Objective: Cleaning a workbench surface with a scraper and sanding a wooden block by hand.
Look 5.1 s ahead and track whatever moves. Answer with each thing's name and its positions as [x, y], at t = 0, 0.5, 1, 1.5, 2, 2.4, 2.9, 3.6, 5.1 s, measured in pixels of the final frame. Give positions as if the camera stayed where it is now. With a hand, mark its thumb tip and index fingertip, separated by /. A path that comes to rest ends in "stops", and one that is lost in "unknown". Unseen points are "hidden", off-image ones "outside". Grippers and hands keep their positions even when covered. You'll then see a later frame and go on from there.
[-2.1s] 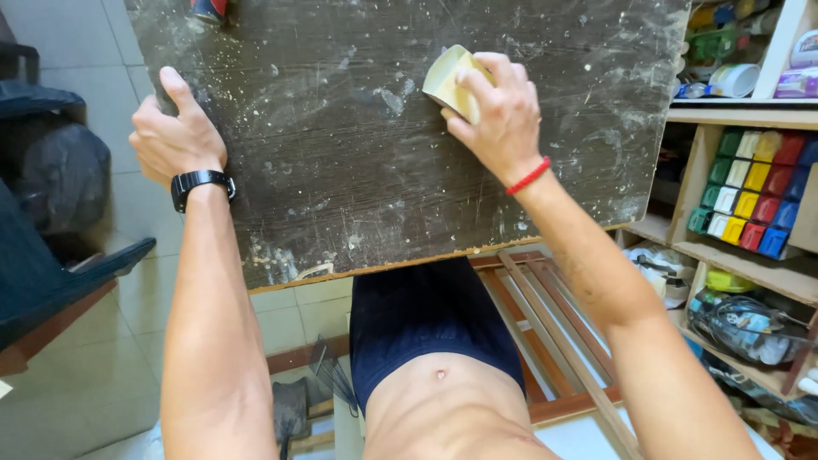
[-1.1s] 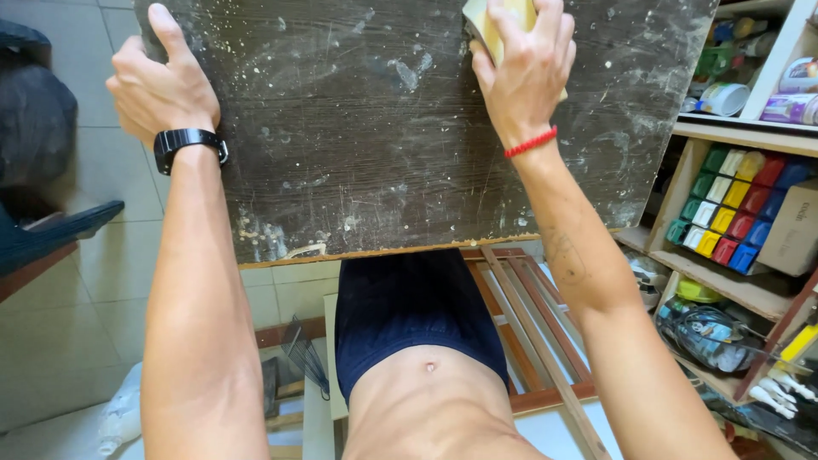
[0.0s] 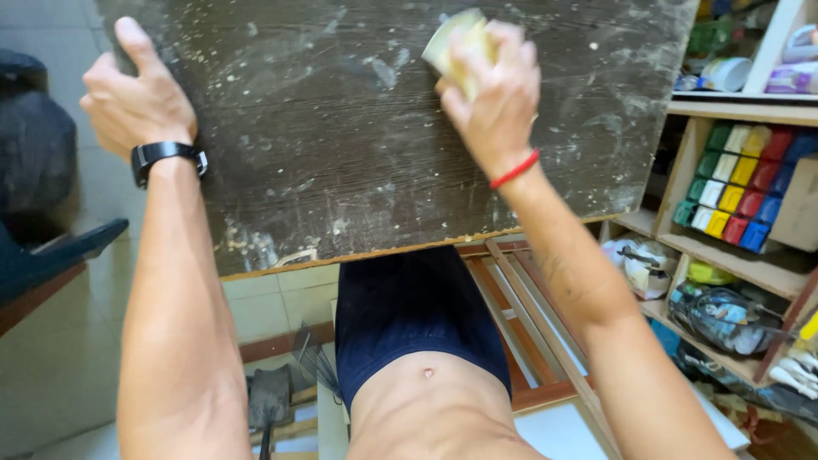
wooden sanding block with sandpaper: [465, 54] [530, 141] [553, 79] [544, 83] [542, 100] [544, 113] [546, 119] [535, 113] [540, 121]
left hand: [120, 23]/[139, 75] [114, 22]/[136, 84] [115, 22]/[137, 76] [117, 23]/[141, 77] [117, 24]/[127, 63] [118, 24]/[123, 53] [121, 25]/[122, 54] [115, 22]/[139, 82] [120, 27]/[120, 47]
right hand: [446, 88]/[458, 47] [500, 159]/[526, 130] [521, 102]/[540, 79] [514, 110]/[532, 88] [513, 125]/[533, 106] [515, 131]/[534, 112] [516, 136]/[535, 119] [509, 136]/[527, 114] [513, 140]/[527, 124]

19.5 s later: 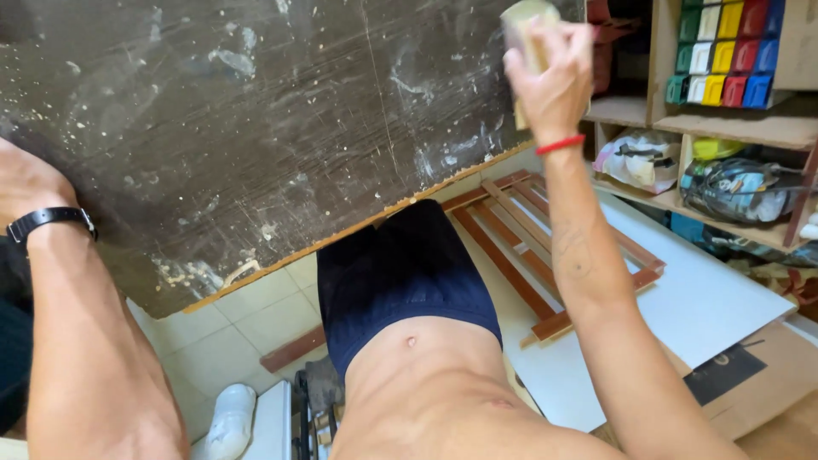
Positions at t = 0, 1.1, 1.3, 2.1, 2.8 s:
wooden sanding block with sandpaper: [532, 49] [546, 81] [468, 123] [164, 124] [160, 127]
right hand: [515, 55]/[536, 39] [527, 88]/[552, 71] [450, 147]/[463, 119] [124, 120]/[114, 63] outside

